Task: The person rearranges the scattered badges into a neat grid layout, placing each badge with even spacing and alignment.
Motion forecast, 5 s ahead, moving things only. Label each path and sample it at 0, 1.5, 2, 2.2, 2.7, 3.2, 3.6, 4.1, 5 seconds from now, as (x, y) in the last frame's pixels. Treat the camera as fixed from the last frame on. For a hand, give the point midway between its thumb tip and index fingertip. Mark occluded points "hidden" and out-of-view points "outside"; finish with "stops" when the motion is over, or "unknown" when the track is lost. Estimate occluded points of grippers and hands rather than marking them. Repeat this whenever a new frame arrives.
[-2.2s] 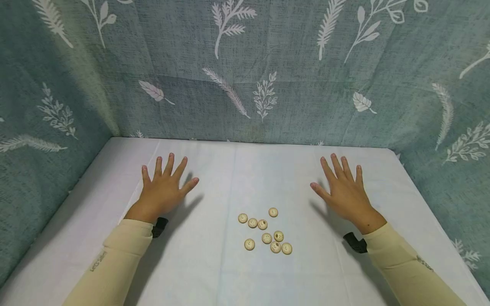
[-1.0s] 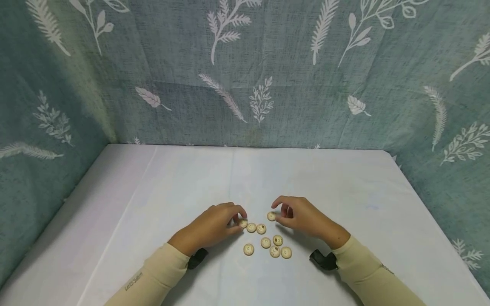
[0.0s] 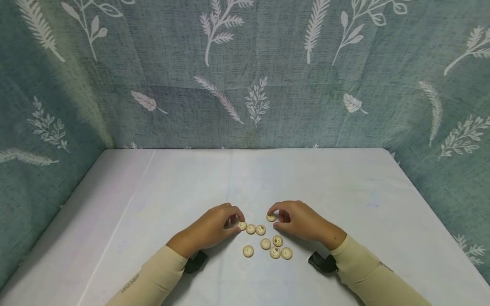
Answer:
round cream badge: (271, 218) (274, 219) (276, 218) (278, 216) (282, 212) (286, 209) (289, 207) stops
right hand: (264, 220) (266, 220) (269, 219) (271, 218) (275, 213) (279, 209) (282, 207) stops

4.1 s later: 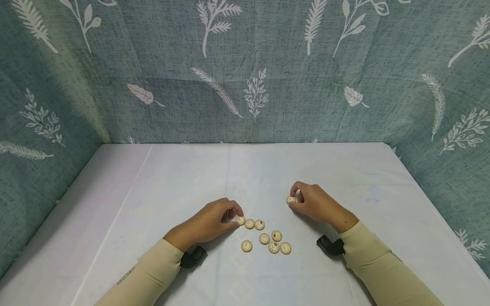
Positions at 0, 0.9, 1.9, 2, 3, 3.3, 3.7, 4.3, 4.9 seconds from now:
right hand: (284, 200) (285, 201) (281, 202) (279, 202) (271, 231) stops

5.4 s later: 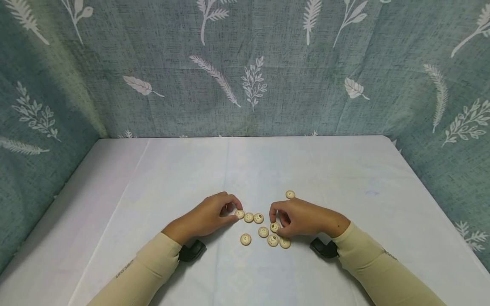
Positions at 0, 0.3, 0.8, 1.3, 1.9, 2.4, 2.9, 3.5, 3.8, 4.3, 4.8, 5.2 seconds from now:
round cream badge with dark mark: (274, 227) (274, 223) (276, 217) (280, 209) (285, 200) (289, 197) (295, 195) (300, 194) stops
right hand: (269, 227) (269, 223) (271, 217) (274, 210) (279, 203) (283, 199) (289, 196) (294, 195) stops

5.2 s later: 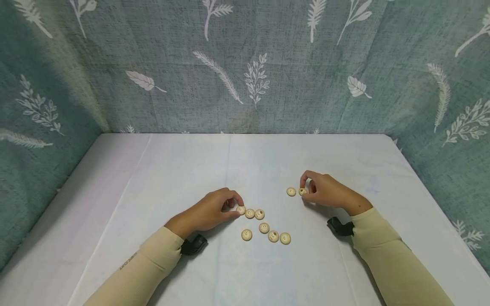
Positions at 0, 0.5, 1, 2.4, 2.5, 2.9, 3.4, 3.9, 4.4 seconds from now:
round cream badge: (286, 238) (286, 238) (286, 238) (285, 239) (285, 239) (286, 239) (286, 239) (287, 236) (291, 226)
right hand: (296, 192) (287, 193) (284, 218) (280, 239) (280, 239) (280, 239) (281, 238) (281, 235) (286, 226)

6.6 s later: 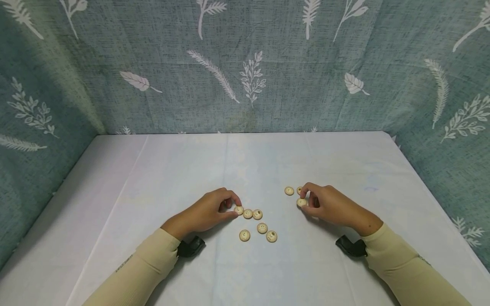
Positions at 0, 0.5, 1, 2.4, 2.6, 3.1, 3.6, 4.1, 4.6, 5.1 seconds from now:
round cream badge: (302, 202) (305, 201) (308, 196) (315, 191) stops
right hand: (295, 204) (298, 202) (302, 198) (308, 192) (308, 192) (308, 192) (308, 192) (306, 192) (300, 193) (288, 201)

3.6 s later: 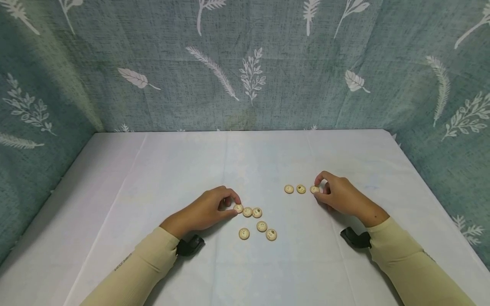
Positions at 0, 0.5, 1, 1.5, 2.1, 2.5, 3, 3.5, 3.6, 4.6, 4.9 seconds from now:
right hand: (308, 190) (306, 190) (299, 192) (288, 200) (278, 213) (271, 218) (266, 228) (264, 234) (264, 234) (265, 237) (266, 239)

